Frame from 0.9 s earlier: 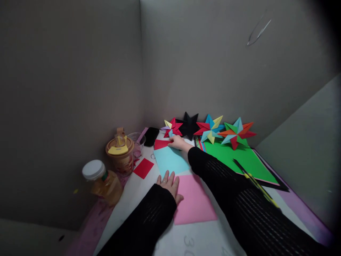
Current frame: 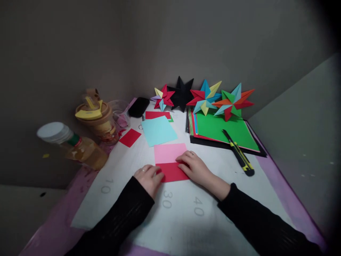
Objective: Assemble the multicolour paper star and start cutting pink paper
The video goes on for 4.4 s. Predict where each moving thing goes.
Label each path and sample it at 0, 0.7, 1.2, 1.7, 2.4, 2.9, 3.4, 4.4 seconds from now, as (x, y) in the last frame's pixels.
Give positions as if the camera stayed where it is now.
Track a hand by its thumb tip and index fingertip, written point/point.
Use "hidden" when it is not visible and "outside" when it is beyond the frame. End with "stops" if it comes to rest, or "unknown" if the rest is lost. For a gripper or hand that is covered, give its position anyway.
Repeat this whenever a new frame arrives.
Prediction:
pink paper sheet: (170, 154) (175, 149) (182, 154) (182, 152) (180, 139) (181, 132) (168, 127) (187, 119)
red paper strip: (172, 172) (174, 169) (176, 159) (175, 158) (174, 160) (174, 154) (168, 151) (177, 138)
left hand: (159, 177)/(163, 174) (159, 177)/(156, 164) (161, 155)/(163, 158) (160, 158)/(160, 160) (168, 164)/(166, 163) (167, 160)/(165, 162) (164, 157)/(162, 153) (160, 151)/(158, 152)
right hand: (181, 162)/(177, 160) (190, 169)/(190, 170) (196, 160)/(192, 158) (192, 159)/(190, 160) (193, 157)/(192, 159) (199, 156)/(195, 153) (178, 152)/(179, 153) (189, 143)/(188, 147)

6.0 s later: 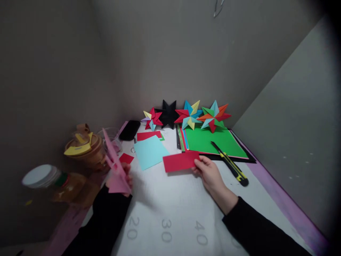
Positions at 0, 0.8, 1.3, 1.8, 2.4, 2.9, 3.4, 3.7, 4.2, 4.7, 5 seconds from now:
pink paper sheet: (144, 161) (163, 179) (170, 176) (167, 171) stops
red paper strip: (181, 161) (152, 136) stops
yellow and black utility knife: (231, 165) (222, 155) (209, 169) (206, 181) (206, 184) (204, 184) (203, 186) (203, 185) (204, 186) (204, 189) (204, 189)
right hand: (193, 161)/(194, 161) (214, 157)/(215, 150) (216, 174)/(208, 162) (214, 184)/(201, 175) (218, 187)/(201, 179) (212, 187)/(199, 178) (209, 188)/(198, 179) (210, 187)/(196, 179) (212, 189)/(197, 181) (211, 192)/(195, 184) (212, 192)/(195, 184)

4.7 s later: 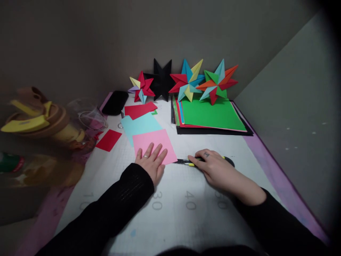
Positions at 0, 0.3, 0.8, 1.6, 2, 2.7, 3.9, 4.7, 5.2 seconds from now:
yellow and black utility knife: (196, 162) (196, 163) (196, 162) (194, 166) (194, 166) (191, 168) (188, 173) (186, 175) (183, 176)
left hand: (162, 165)/(166, 150) (158, 161)/(163, 153) (154, 153)/(162, 153) stops
right hand: (202, 165)/(186, 158) (203, 165)/(187, 158) (203, 166)/(187, 158) (199, 171)/(186, 159) (199, 171)/(185, 160) (196, 173)/(183, 162) (199, 179)/(183, 168) (201, 181)/(182, 170) (199, 182)/(179, 171)

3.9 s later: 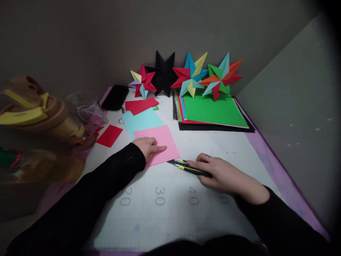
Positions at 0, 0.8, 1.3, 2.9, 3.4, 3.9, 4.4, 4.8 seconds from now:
yellow and black utility knife: (191, 169) (190, 171) (186, 172) (166, 174) (167, 170) (160, 172) (203, 139) (191, 139)
right hand: (202, 175)/(186, 163) (204, 177)/(185, 166) (202, 178)/(182, 167) (181, 179)/(164, 168) (185, 175)/(166, 164) (180, 180)/(162, 169) (204, 150)/(196, 135) (197, 147)/(192, 134)

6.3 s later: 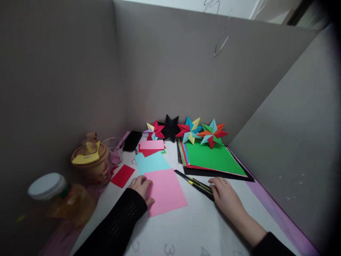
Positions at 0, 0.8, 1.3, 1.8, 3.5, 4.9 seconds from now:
pink paper sheet: (166, 191) (165, 190) (150, 158) (163, 176) (162, 208) hidden
red paper strip: (150, 152) (150, 152) (150, 152) (150, 152) (155, 162) (162, 143)
yellow and black utility knife: (199, 186) (218, 183) stops
light blue paper sheet: (152, 163) (152, 163) (155, 174) (175, 196) hidden hidden
pink paper strip: (151, 144) (151, 144) (151, 144) (151, 144) (149, 150) (156, 129)
left hand: (150, 200)/(151, 183) (148, 201)/(147, 188) (147, 191)/(149, 186) (142, 170)/(131, 165) (149, 201)/(155, 184) unknown
right hand: (209, 186)/(205, 183) (174, 184)/(179, 186) (157, 158)/(158, 158) (177, 181)/(176, 180) (159, 165)/(154, 149) (160, 142)/(159, 141)

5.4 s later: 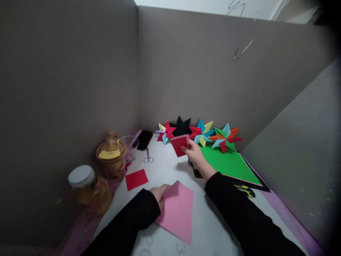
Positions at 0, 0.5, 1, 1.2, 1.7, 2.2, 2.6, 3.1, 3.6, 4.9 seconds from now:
pink paper sheet: (177, 210) (176, 211) (177, 215) (177, 215) (177, 215) (177, 215) (177, 215) (186, 207) (203, 202) (236, 196)
red paper strip: (180, 146) (182, 150) (169, 161) (166, 165) (165, 146) stops
light blue paper sheet: hidden (173, 187) hidden hidden hidden hidden hidden hidden (186, 238) (215, 195)
small red paper square: (136, 179) (136, 179) (136, 179) (136, 179) (136, 179) (133, 180) (156, 146) hidden hidden hidden
pink paper strip: (179, 137) (188, 140) hidden hidden hidden hidden hidden hidden hidden hidden
left hand: (167, 200)/(171, 188) (165, 203)/(172, 187) (165, 182)/(156, 160) (163, 179)/(142, 164) (169, 188)/(164, 169) (183, 220)/(185, 205) (181, 240)/(188, 209) (181, 231)/(185, 206) (176, 229)/(183, 201) (181, 196)/(181, 193)
right hand: (180, 148)/(178, 145) (181, 149)/(180, 146) (174, 159)/(176, 157) (170, 162)/(170, 159) (169, 148)/(164, 141) (140, 191)/(137, 172) (162, 148)/(158, 144) (184, 158)/(184, 157) (215, 194)/(209, 195) (207, 202)/(205, 192)

